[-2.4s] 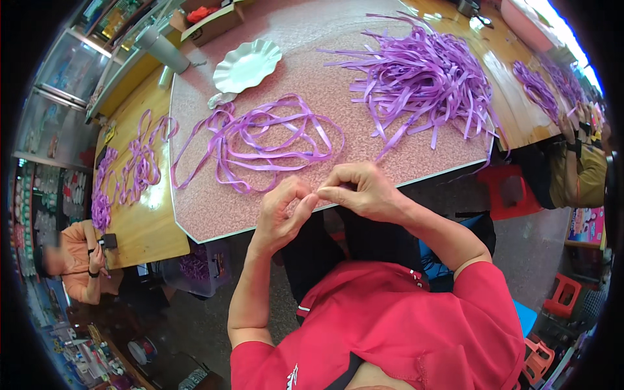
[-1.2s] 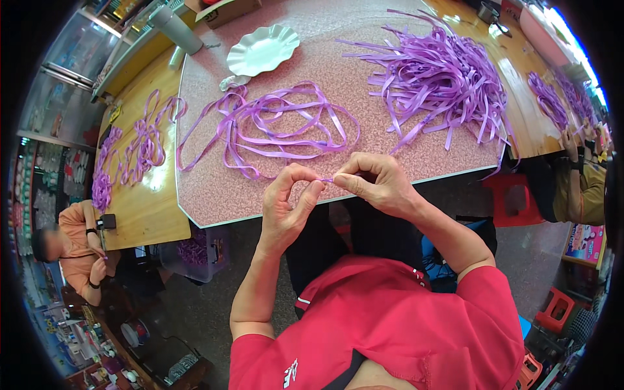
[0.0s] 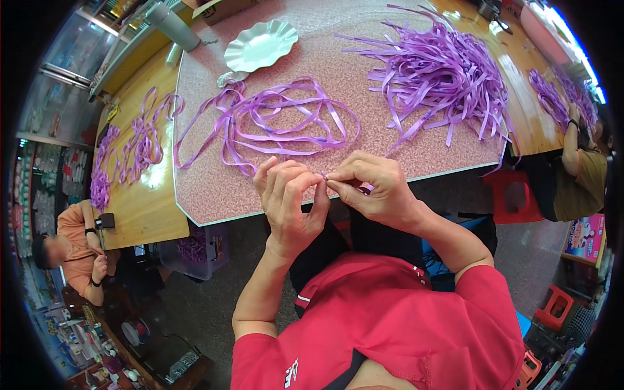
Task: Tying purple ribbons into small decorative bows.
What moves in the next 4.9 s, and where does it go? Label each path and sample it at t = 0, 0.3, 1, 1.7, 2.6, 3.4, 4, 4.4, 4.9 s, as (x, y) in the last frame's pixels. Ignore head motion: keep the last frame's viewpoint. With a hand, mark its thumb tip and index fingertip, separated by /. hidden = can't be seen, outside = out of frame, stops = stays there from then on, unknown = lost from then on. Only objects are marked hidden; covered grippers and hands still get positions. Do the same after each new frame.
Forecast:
right hand: (336, 186)/(332, 178) (337, 187)/(334, 181) (336, 185)/(333, 179) (334, 181)/(330, 176) (330, 182)/(329, 173) (331, 179)/(334, 172) (336, 181)/(338, 174) (335, 180)/(335, 173) (341, 180)/(342, 171)

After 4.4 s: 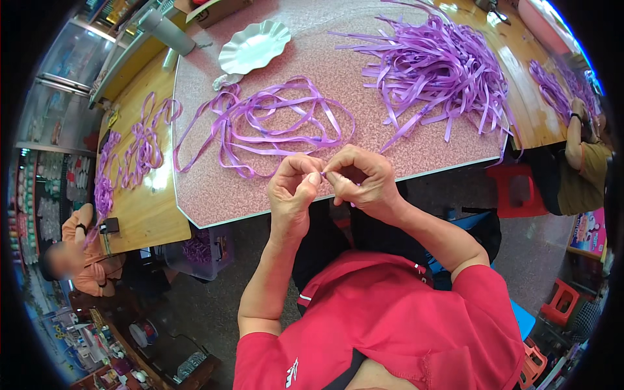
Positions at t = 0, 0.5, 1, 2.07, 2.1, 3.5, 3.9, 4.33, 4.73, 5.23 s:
purple ribbon with clasp ends: (324, 175) (326, 174) (355, 182) (324, 175) (324, 175) (358, 179) (354, 186) (331, 177) (333, 181) (367, 184)
left hand: (317, 177)/(312, 172) (325, 180)/(317, 174) (324, 179)/(319, 174) (319, 178)/(313, 176) (320, 178)/(313, 176) (329, 183)/(319, 177) (326, 178)/(322, 176) (324, 181)/(321, 175) (327, 184)/(324, 178) (325, 182)/(319, 175)
right hand: (330, 180)/(329, 173) (335, 179)/(336, 171) (337, 178)/(335, 171) (329, 181)/(332, 172) (329, 181)/(332, 172) (338, 176)/(342, 168) (336, 179)/(340, 171) (340, 183)/(339, 176) stops

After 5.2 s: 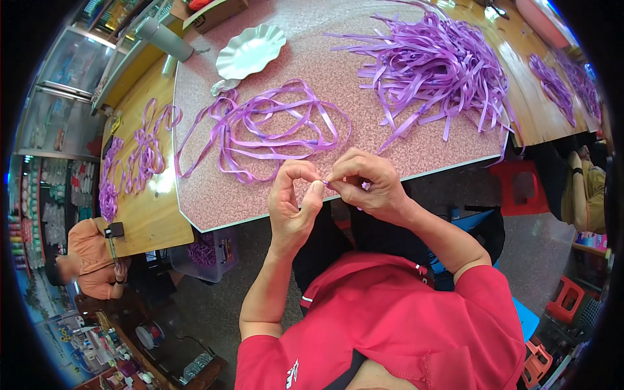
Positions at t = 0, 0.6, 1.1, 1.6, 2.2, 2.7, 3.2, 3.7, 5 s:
purple ribbon with clasp ends: (364, 186) (328, 179) (361, 204) stops

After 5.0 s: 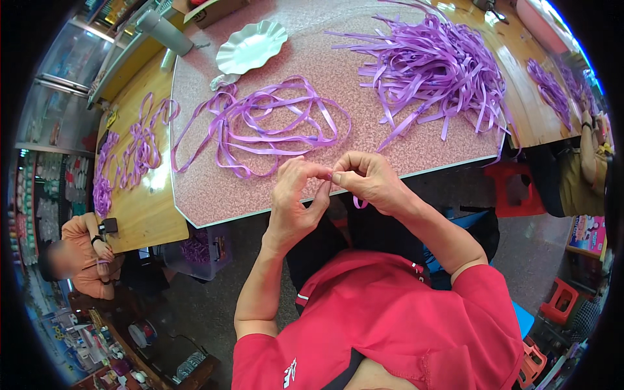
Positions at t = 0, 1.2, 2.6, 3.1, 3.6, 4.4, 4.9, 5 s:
purple ribbon with clasp ends: (359, 203) (358, 204) (337, 153) (331, 128) (324, 123) (379, 152) (363, 162) (347, 167)
left hand: (327, 184)/(327, 173) (324, 182)/(324, 174) (232, 164)/(233, 159) (208, 169)/(208, 165) (215, 169)/(201, 161) (362, 156)/(361, 151) (348, 154)/(351, 157) (338, 160)/(341, 163)
right hand: (332, 175)/(332, 178) (335, 172)/(338, 180) (397, 123)/(391, 107) (441, 99)/(439, 93) (417, 106)/(420, 100) (398, 148)/(395, 149) (366, 169)/(359, 150) (355, 176)/(348, 159)

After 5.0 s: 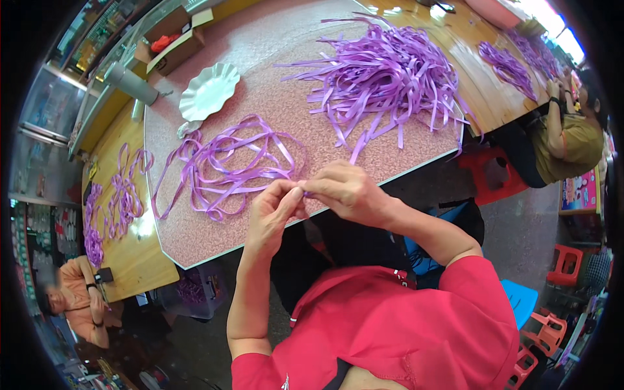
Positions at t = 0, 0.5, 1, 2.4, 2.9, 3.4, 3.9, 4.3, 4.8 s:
purple ribbon with clasp ends: (307, 193) (297, 216) (288, 203) (293, 174) (303, 188) (309, 180) (308, 181) (324, 154) (314, 157)
left hand: (297, 189)/(301, 190) (292, 216)/(293, 215) (264, 216)/(261, 214) (165, 227)/(163, 220) (361, 213)/(371, 201) (388, 159)/(406, 149) (375, 159)/(394, 146) (255, 158)/(269, 138) (182, 183)/(189, 165)
right hand: (316, 200)/(306, 186) (308, 219)/(304, 210) (330, 192)/(322, 183) (413, 130)/(406, 144) (425, 148)/(401, 121) (403, 176)/(399, 139) (389, 180)/(391, 166) (469, 147)/(463, 143) (501, 127)/(500, 124)

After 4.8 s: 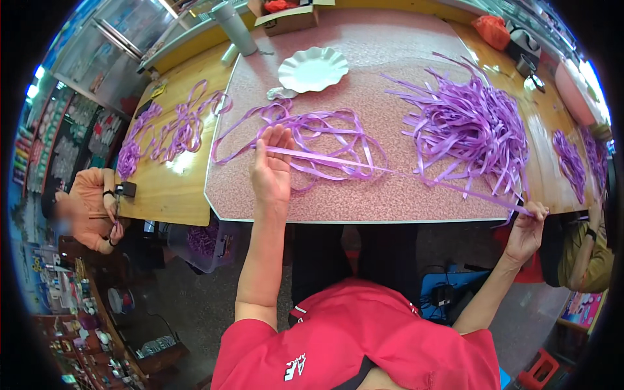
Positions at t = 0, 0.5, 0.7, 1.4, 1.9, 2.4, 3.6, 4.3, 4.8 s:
purple ribbon with clasp ends: (395, 173) (406, 203) (415, 193) (416, 196) (390, 190) (388, 191) (392, 202) (393, 204) (385, 201)
left hand: (258, 140)/(271, 127) (382, 187)/(393, 185) (390, 199)/(389, 203) (390, 199)/(392, 198) (384, 194)/(386, 185) (384, 197)/(386, 191) (388, 208)/(386, 203) (390, 211)/(388, 207) (381, 206)/(380, 201)
right hand: (547, 215)/(548, 211) (419, 188)/(417, 181) (394, 193)/(394, 183) (394, 188)/(391, 187) (396, 197)/(393, 180) (396, 197)/(392, 182) (399, 208)/(398, 203) (402, 211)/(399, 203) (392, 204)/(388, 198)

